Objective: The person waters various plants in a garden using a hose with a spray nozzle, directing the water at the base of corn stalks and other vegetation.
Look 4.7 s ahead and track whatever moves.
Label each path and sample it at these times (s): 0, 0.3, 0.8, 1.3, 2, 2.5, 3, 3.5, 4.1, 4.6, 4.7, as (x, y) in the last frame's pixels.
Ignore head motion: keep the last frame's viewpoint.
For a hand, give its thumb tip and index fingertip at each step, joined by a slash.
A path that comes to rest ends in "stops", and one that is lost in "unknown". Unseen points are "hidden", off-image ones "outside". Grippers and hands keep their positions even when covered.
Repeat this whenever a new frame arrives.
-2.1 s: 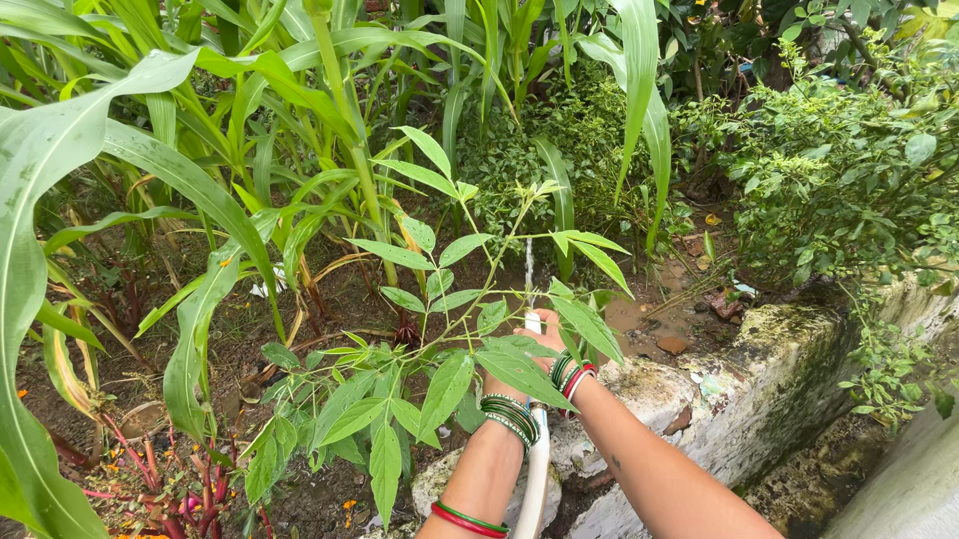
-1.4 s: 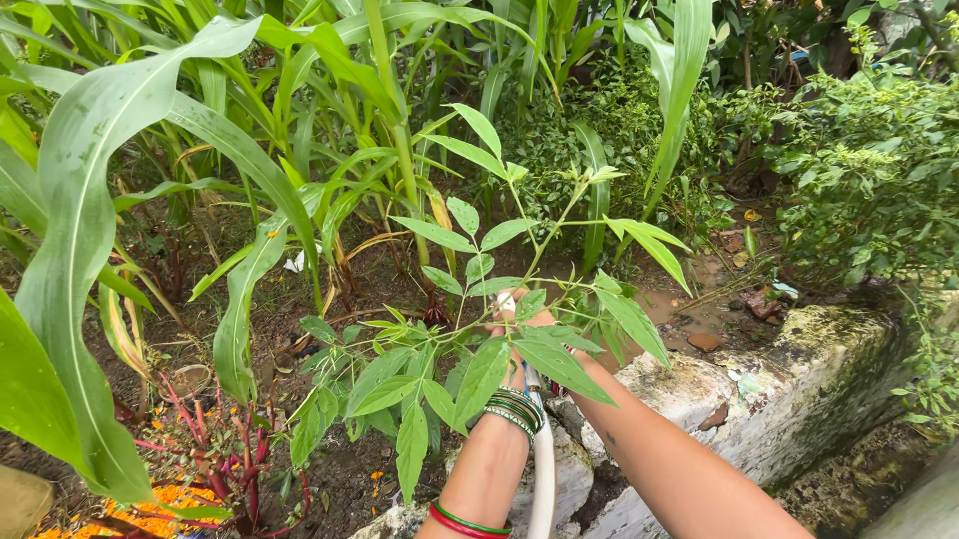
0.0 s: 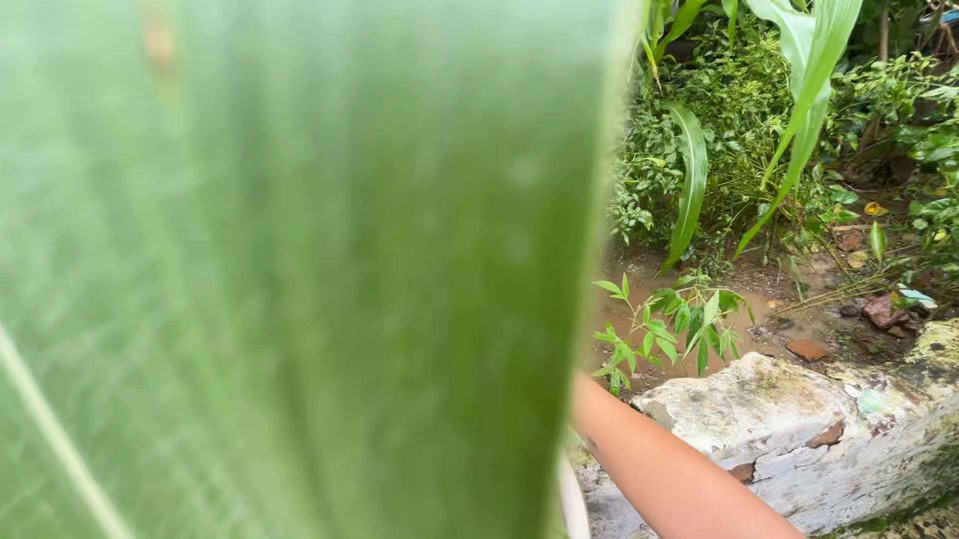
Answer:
white garden hose with blue valve nozzle: (572, 502) (547, 480) (508, 446) (471, 415) (434, 419) (420, 423) (483, 471) (507, 384) (628, 360) (651, 364) (651, 364)
left hand: (532, 345)/(512, 324) (524, 346)/(499, 324) (479, 368)/(447, 341) (449, 374)/(406, 353) (400, 387)/(375, 371) (384, 392)/(347, 381) (400, 385)/(375, 365) (501, 354)/(488, 316) (640, 333)/(630, 301) (661, 340)/(656, 308) (663, 340)/(654, 307)
right hand: (463, 347)/(458, 327) (447, 351)/(440, 330) (416, 363)/(408, 342) (398, 359)/(388, 339) (377, 374)/(363, 352) (345, 376)/(332, 369) (361, 364)/(346, 352) (468, 315)/(468, 300) (611, 286)/(613, 275) (622, 296)/(647, 282) (623, 300)/(645, 285)

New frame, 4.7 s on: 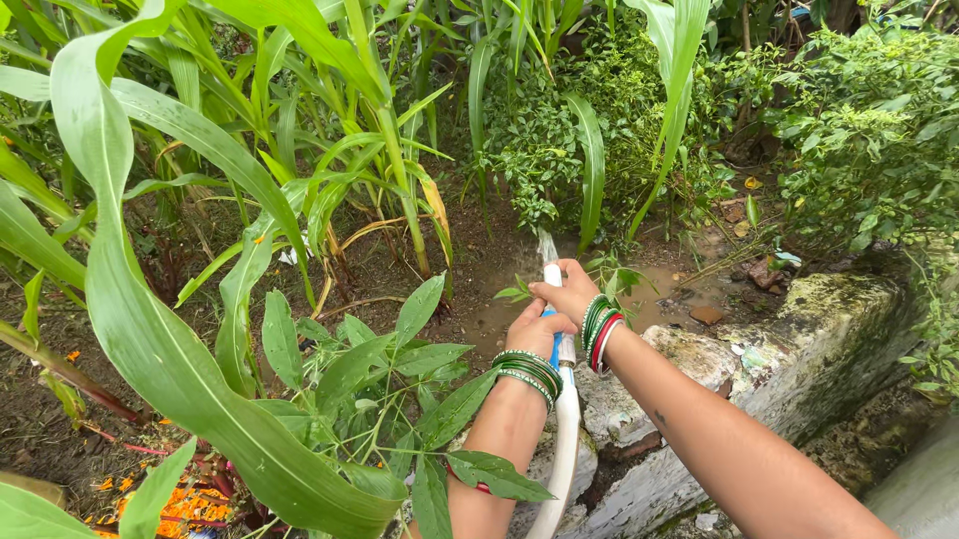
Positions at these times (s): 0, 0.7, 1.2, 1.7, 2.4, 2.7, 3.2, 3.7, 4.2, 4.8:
white garden hose with blue valve nozzle: (565, 347) (578, 302) (601, 261) (699, 194) outside outside outside (788, 63) (726, 134) (701, 151)
left hand: (571, 324)/(563, 292) (587, 273)/(570, 239) (603, 221)/(575, 199) (720, 102)/(678, 89) outside outside outside (781, 34)/(732, 28) (638, 141)/(641, 167) (601, 193)/(612, 210)
right hand: (535, 288)/(555, 271) (547, 234)/(557, 220) (557, 191)/(562, 184) (644, 89)/(649, 87) outside outside outside (831, 89)/(822, 104) (774, 143)/(761, 171) (749, 157)/(743, 188)

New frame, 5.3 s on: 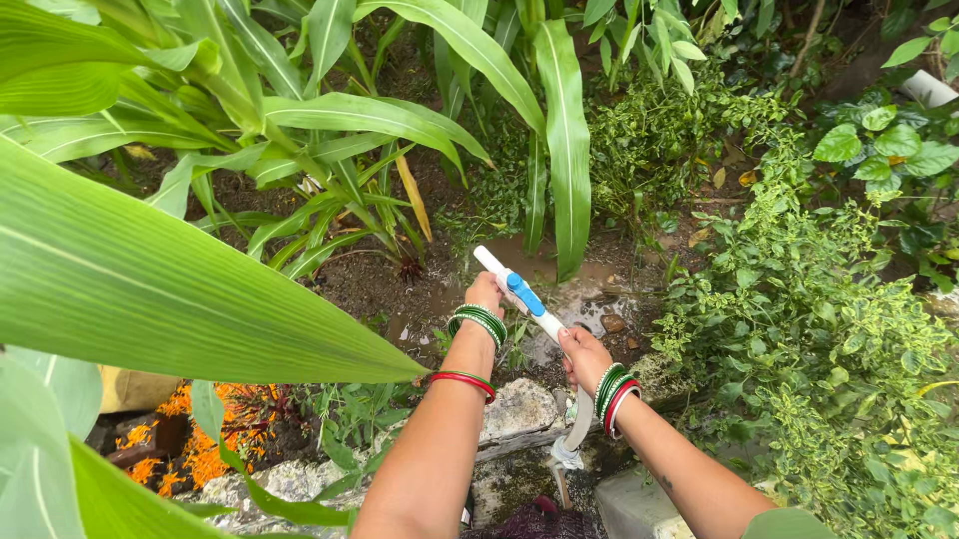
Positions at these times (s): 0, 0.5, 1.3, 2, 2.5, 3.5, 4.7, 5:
white garden hose with blue valve nozzle: (538, 310) (490, 314) (404, 376) (420, 424) (486, 456) (506, 419) outside outside
left hand: (491, 273)/(503, 277) (443, 283)/(450, 294) (351, 323)/(362, 328) (398, 368)/(417, 364) (466, 400)/(482, 375) (485, 428)/(509, 434) outside outside
right hand: (561, 331)/(557, 344) (517, 334)/(517, 343) (425, 399)/(430, 406) (434, 466)/(433, 471) (493, 505)/(488, 505) (493, 461)/(501, 459) outside outside

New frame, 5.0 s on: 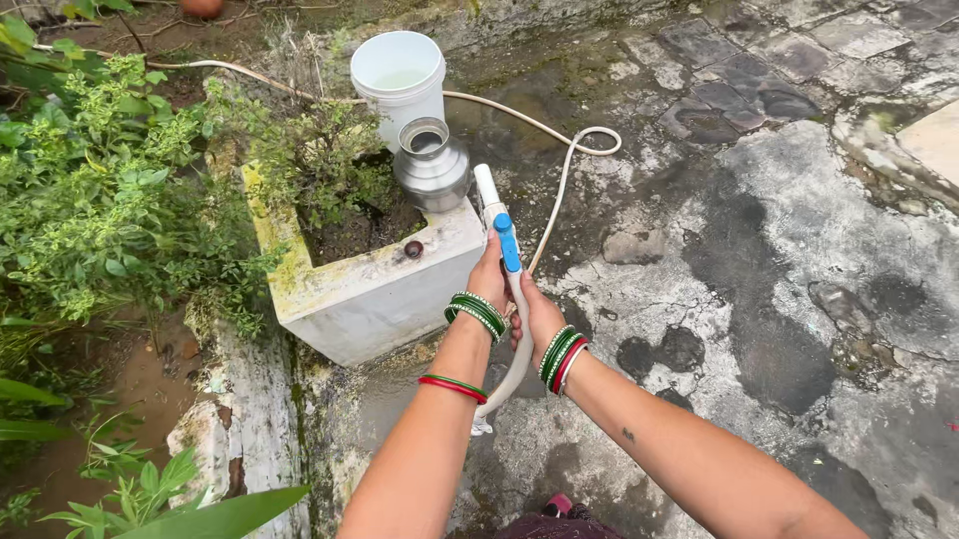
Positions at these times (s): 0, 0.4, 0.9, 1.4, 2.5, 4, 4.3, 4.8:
white garden hose with blue valve nozzle: (506, 247) (567, 184) (598, 120) (626, 77) outside outside outside outside
left hand: (488, 233)/(513, 254) (547, 169)/(571, 195) (583, 107)/(598, 135) (613, 70)/(625, 97) outside/(723, 4) (756, 3)/(744, 12) outside/(733, 1) outside
right hand: (527, 272)/(514, 304) (590, 206)/(572, 237) (615, 140)/(590, 164) (644, 97)/(621, 121) outside/(721, 14) outside outside outside

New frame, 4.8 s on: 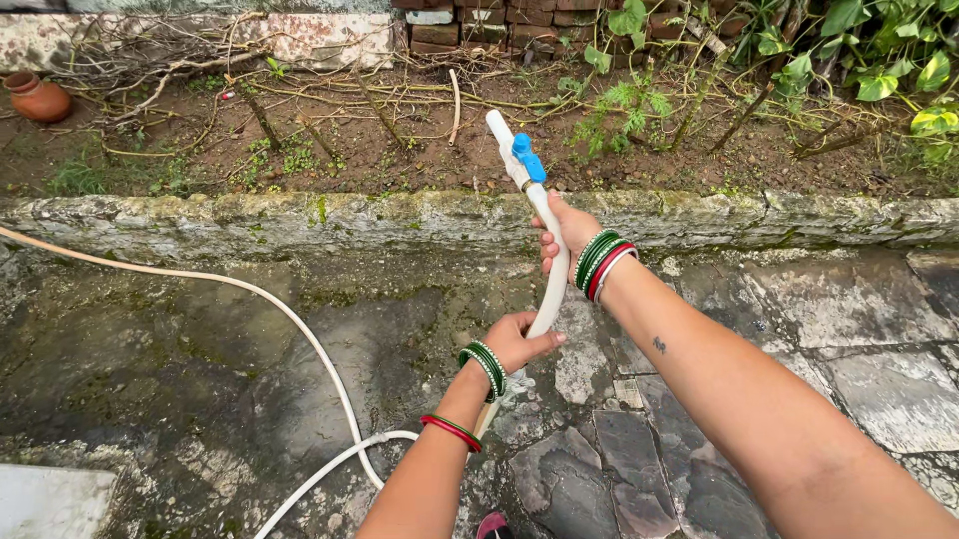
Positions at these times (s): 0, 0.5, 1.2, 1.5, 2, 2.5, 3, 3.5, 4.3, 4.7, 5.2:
white garden hose with blue valve nozzle: (530, 183) (588, 117) (675, 59) (690, 43) (693, 67) (699, 101) (703, 110) (709, 112) (716, 131) (678, 141) (664, 142)
left hand: (562, 337)/(551, 337) (633, 234)/(612, 249) (702, 148)/(683, 160) (711, 120)/(696, 129) (722, 125)/(707, 136) (735, 144)/(722, 157) (740, 152)/(726, 162) (736, 147)/(720, 150) (727, 145)/(714, 145) (687, 144)/(681, 146) (667, 147)/(662, 150)
right hand: (554, 190)/(538, 224) (610, 127)/(595, 159) (691, 65)/(678, 88) (706, 48)/(692, 68) (707, 72)/(698, 87) (711, 103)/(705, 115) (715, 112)/(708, 127) (722, 118)/(711, 134) (730, 134)/(722, 147) (693, 146)/(691, 159) (674, 146)/(672, 150)

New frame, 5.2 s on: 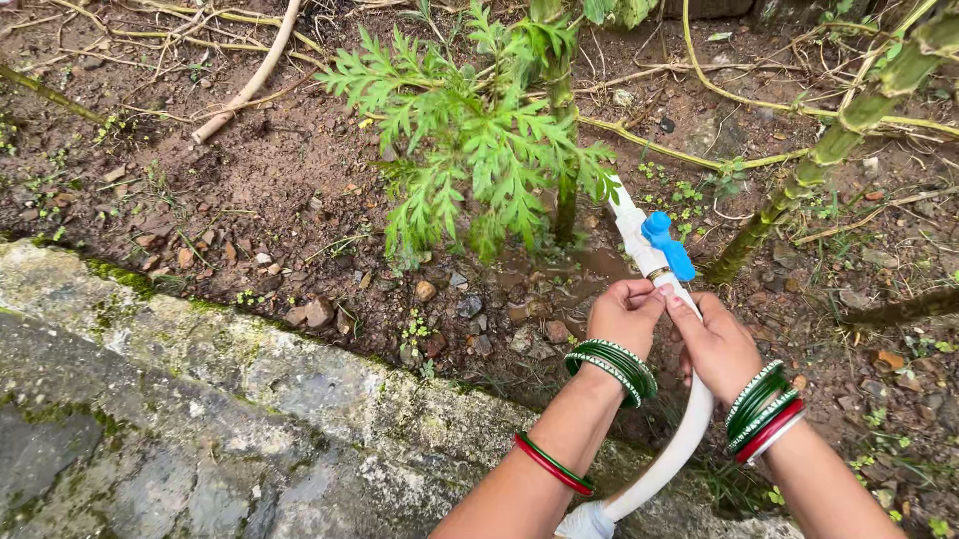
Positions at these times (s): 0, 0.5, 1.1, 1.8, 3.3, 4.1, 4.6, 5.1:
white garden hose with blue valve nozzle: (659, 269) (665, 260) (658, 274) (657, 260) (649, 241) (648, 281) (740, 310) (775, 335)
left hand: (663, 290)/(653, 290) (572, 252)/(566, 237) (570, 238)/(558, 212) (529, 202)/(493, 160) (558, 169)/(554, 119) (612, 210)/(600, 199) (747, 252)/(733, 225) (762, 273)/(723, 242)
right hand: (676, 302)/(680, 301) (683, 290)/(681, 268) (678, 302)/(674, 283) (673, 295)/(675, 266) (660, 277)/(666, 245) (661, 316)/(659, 288) (772, 285)/(754, 276) (803, 295)/(772, 275)

